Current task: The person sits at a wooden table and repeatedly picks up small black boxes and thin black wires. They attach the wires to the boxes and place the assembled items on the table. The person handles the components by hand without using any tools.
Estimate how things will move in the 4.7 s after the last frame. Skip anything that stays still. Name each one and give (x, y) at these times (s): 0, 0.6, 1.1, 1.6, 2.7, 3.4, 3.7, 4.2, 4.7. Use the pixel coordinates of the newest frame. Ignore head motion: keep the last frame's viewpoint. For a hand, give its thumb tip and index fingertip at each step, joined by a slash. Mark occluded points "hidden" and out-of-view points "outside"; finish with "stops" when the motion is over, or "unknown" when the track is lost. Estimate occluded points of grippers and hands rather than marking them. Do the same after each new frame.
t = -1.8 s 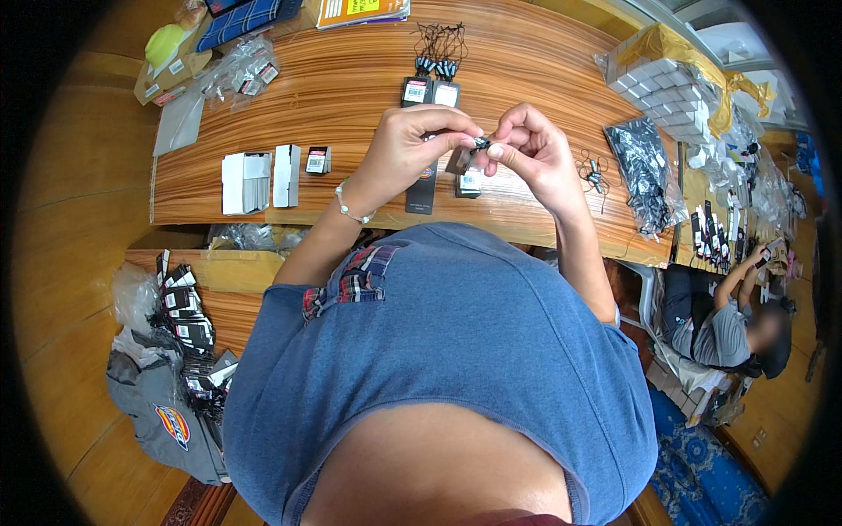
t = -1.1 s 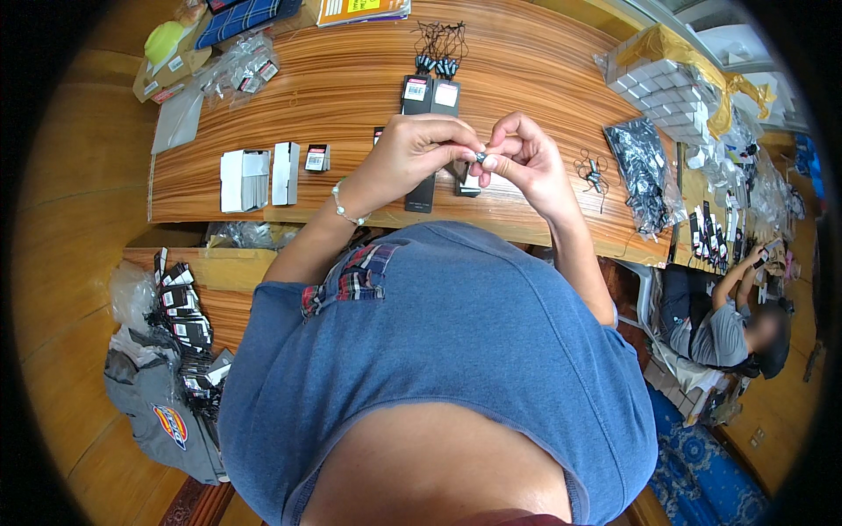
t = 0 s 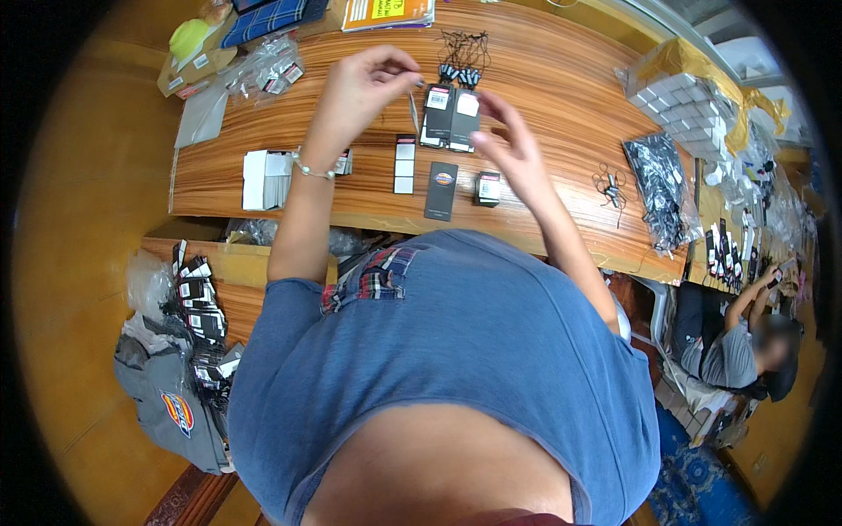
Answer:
black hang tag set with string: (414, 112) (466, 156) (456, 156) (434, 112) (421, 110) (435, 113) stops
left hand: (417, 77)/(414, 69) (470, 146)/(467, 110) (460, 146)/(465, 122) (436, 105)/(436, 83) (416, 98)/(422, 93) (444, 133)/(420, 107) (441, 137)/(415, 106) (440, 179)/(434, 149) (436, 197)/(437, 162)
right hand: (474, 129)/(483, 97) (496, 110)/(473, 112) (519, 84)/(504, 87) (495, 10)/(484, 15) outside/(474, 1) (461, 14)/(450, 21) (456, 24)/(447, 32) (479, 31)/(479, 25) (487, 194)/(490, 172)

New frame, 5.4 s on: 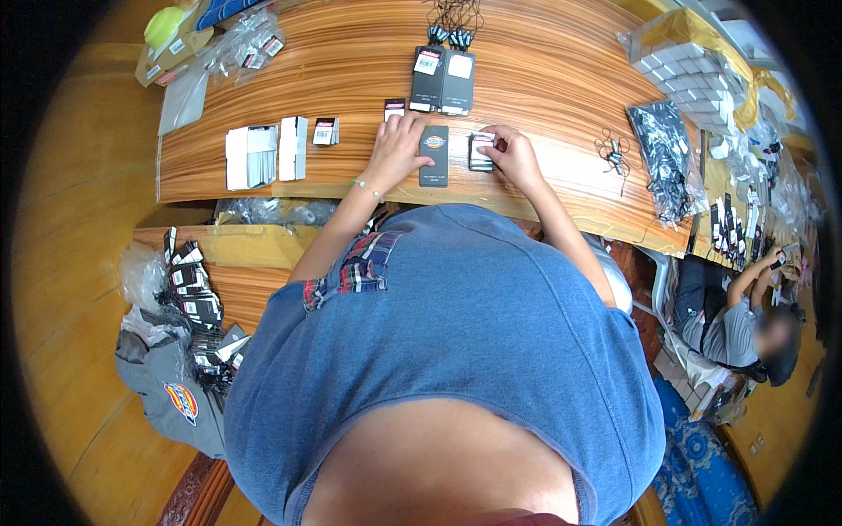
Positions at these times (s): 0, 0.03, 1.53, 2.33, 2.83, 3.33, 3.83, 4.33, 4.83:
black logo hang tag: (433, 155) (433, 155) (473, 151) (548, 174) (515, 148) (511, 119) (513, 122) (513, 117) (499, 82)
small barcode tag: (483, 146) (483, 146) (481, 136) (563, 164) (526, 135) (520, 110) (521, 113) hidden hidden
black string with plastic seal: hidden hidden (614, 155) (569, 129) (543, 112) (536, 131) (525, 136) (533, 140) (532, 140)
left hand: (430, 163)/(427, 126) (430, 162)/(426, 125) (467, 135)/(470, 116) (554, 157)/(566, 147) (519, 131)/(527, 115) (508, 104)/(513, 88) (513, 115)/(522, 99) (517, 119)/(530, 109) (517, 130)/(529, 129)
right hand: (481, 151)/(484, 134) (481, 151)/(484, 134) (615, 159)/(619, 158) (583, 129)/(579, 116) (618, 98)/(618, 88) (527, 119)/(536, 109) (528, 116)/(540, 107) (532, 116)/(539, 101) (537, 113)/(533, 110)

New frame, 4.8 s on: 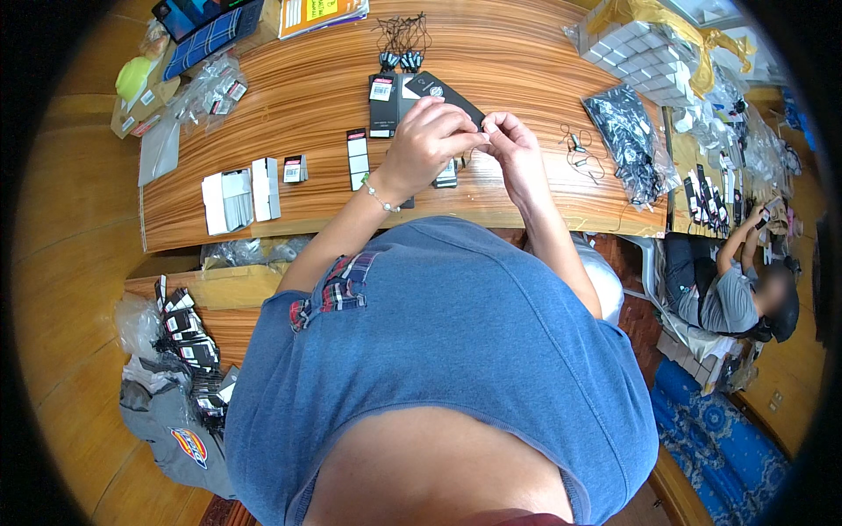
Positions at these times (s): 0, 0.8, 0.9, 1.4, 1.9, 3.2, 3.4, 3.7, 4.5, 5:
black logo hang tag: (445, 99) (447, 153) (476, 131) (493, 157) (461, 143) (450, 139) (465, 149) (448, 133) (416, 141) (461, 131)
black string with plastic seal: (485, 149) (482, 149) (496, 120) (509, 129) hidden hidden hidden hidden (477, 110) (483, 121)
long white label tag: (358, 159) (358, 159) (358, 159) (358, 163) (430, 147) (430, 125) (400, 118) (357, 110) (439, 166) hidden
left hand: (468, 142)/(480, 139) (465, 153)/(472, 138) (431, 140)/(429, 118) (356, 154)/(344, 131) (434, 128)/(428, 115) (451, 121)/(450, 114) (448, 122)/(448, 109) (440, 118)/(446, 112) (432, 112)/(443, 116) (486, 166)/(462, 154)
right hand: (487, 122)/(484, 120) (538, 89)/(532, 89) (535, 91)/(528, 89) (514, 111)/(513, 99) (457, 119)/(458, 108) (463, 110)/(467, 94) (459, 109)/(460, 91) (459, 99)/(449, 93) (536, 61)/(527, 60) (544, 57)/(536, 56)

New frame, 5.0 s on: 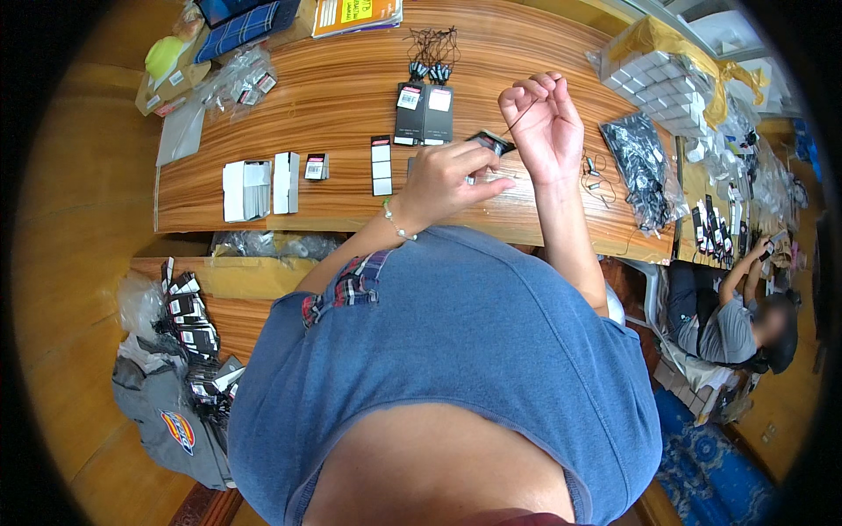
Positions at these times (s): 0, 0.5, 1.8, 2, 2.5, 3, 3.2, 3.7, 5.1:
black logo hang tag: (487, 145) (503, 145) (467, 184) (457, 191) (464, 160) (437, 115) stops
small barcode tag: hidden hidden hidden hidden (464, 145) (435, 101) stops
black string with plastic seal: (508, 137) (489, 133) (477, 164) (475, 158) (490, 106) (456, 57) (451, 63) (445, 76) (440, 73)
long white label tag: hidden hidden hidden hidden (453, 187) (430, 144) hidden hidden hidden
left hand: (507, 180)/(486, 167) (496, 142)/(496, 127) (472, 159)/(474, 157) (469, 155)/(474, 146) (467, 148)/(470, 117) (441, 109)/(436, 90) (438, 106)/(433, 85) (414, 106)/(419, 95) (406, 149)/(406, 133)
right hand: (569, 81)/(562, 79) (567, 82)/(558, 78) (480, 163)/(486, 149) (473, 162)/(471, 152) (506, 95)/(491, 99) (482, 12)/(473, 23) (463, 9)/(455, 21) (437, 31)/(439, 33) (455, 139)/(456, 123)

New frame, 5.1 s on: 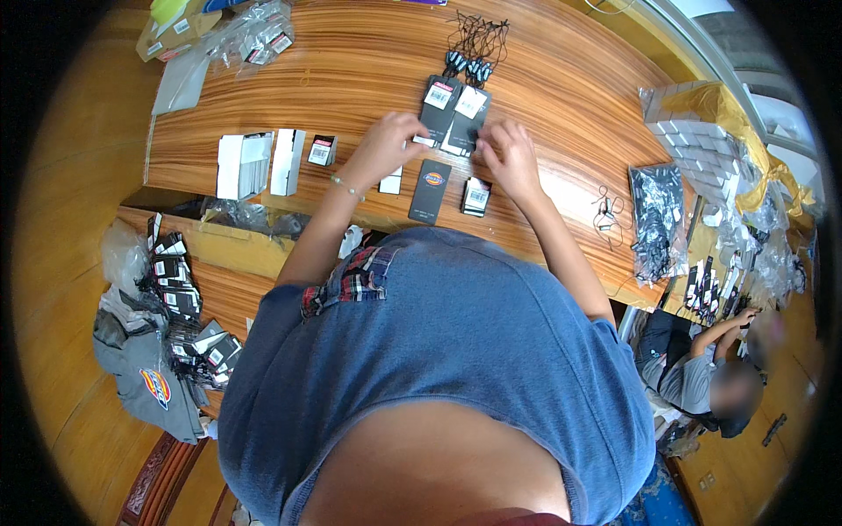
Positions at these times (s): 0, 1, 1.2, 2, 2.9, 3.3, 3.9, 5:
black logo hang tag: (429, 191) (425, 186) (424, 184) (464, 193) (524, 218) (522, 210) (514, 207) (512, 168)
small barcode tag: (476, 196) (480, 196) (478, 197) (481, 193) (541, 234) (537, 226) (528, 221) (526, 183)
black string with plastic seal: hidden hidden hidden (604, 221) (571, 201) (567, 185) (556, 182) (539, 219)
left hand: (425, 148)/(428, 130) (426, 185)/(421, 164) (424, 178)/(424, 161) (470, 181)/(473, 169) (541, 217)/(546, 214) (534, 208)/(540, 204) (527, 203)/(532, 198) (518, 168)/(519, 154)
right hand: (480, 149)/(485, 132) (478, 194)/(482, 179) (478, 196)/(481, 181) (607, 225)/(608, 219) (585, 204)/(582, 186) (585, 187)/(581, 169) (574, 181)/(568, 163) (551, 187)/(559, 179)

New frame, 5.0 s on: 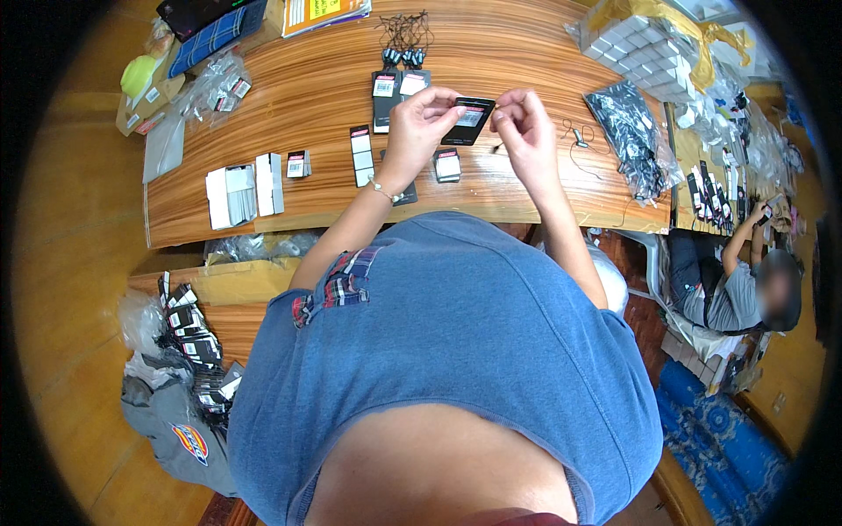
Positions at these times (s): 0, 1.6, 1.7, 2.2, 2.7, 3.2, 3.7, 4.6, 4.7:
black logo hang tag: (466, 122) (478, 133) (478, 135) (521, 139) (532, 145) (522, 121) (493, 136) (454, 169) (441, 168)
small barcode tag: (470, 114) (486, 120) (487, 121) (529, 129) (540, 130) hidden hidden hidden hidden
black string with plastic seal: (499, 146) hidden hidden hidden hidden (529, 164) (529, 163) (461, 154) (456, 158)
left hand: (463, 111)/(459, 99) (485, 120)/(485, 112) (487, 120)/(487, 112) (531, 126)/(529, 120) (539, 119)/(537, 116) (519, 124)/(526, 118) (498, 169)/(510, 163) (360, 169)/(347, 138) (357, 167)/(346, 140)
right hand: (496, 113)/(500, 103) (496, 126)/(504, 114) (498, 125)/(506, 113) (534, 134)/(544, 118) (552, 124)/(556, 112) (526, 121)/(524, 112) (546, 138)/(539, 137) (472, 121)/(471, 111) (461, 124)/(460, 117)

